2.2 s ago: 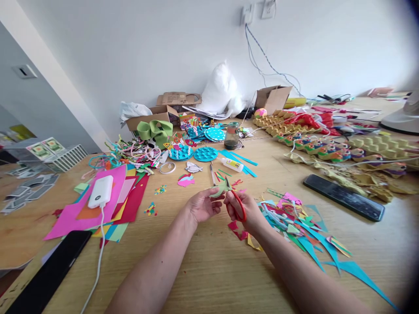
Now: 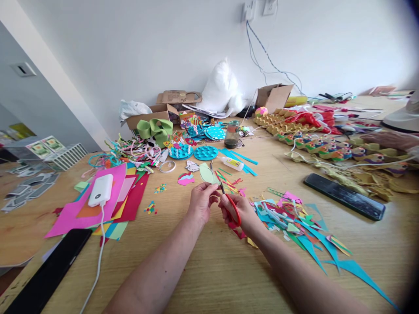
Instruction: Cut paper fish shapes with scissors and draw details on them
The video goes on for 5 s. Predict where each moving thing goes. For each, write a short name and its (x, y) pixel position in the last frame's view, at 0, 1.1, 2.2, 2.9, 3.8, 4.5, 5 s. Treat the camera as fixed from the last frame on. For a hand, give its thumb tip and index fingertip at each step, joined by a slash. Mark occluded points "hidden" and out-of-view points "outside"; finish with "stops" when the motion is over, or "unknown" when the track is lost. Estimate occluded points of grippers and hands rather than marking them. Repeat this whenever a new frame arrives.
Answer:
light green paper fish cutout: (208, 175) (210, 175) (210, 174) (210, 175) (215, 171) stops

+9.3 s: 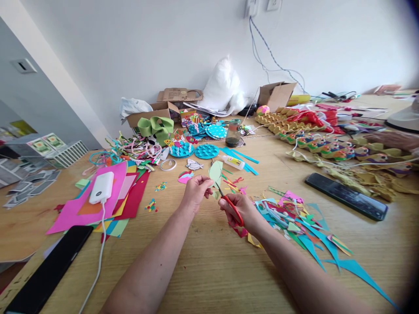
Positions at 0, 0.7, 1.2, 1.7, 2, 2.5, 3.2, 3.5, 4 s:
light green paper fish cutout: (216, 174) (214, 175) (215, 175) (216, 177) (218, 177) (218, 178) (214, 182) (212, 181) (210, 180)
left hand: (215, 181)/(212, 182) (215, 182)/(211, 185) (218, 185)/(212, 188) (218, 188)/(215, 190) (219, 190)/(215, 192) (219, 190)/(216, 192) (219, 182)/(213, 184) (215, 182)/(210, 182) (217, 187)/(211, 183)
right hand: (215, 203)/(224, 211) (216, 202)/(223, 211) (217, 200)/(223, 210) (216, 199)/(222, 211) (217, 199)/(222, 211) (216, 200)/(223, 210) (213, 205)/(223, 214) (213, 204)/(222, 214) (221, 195)/(221, 212)

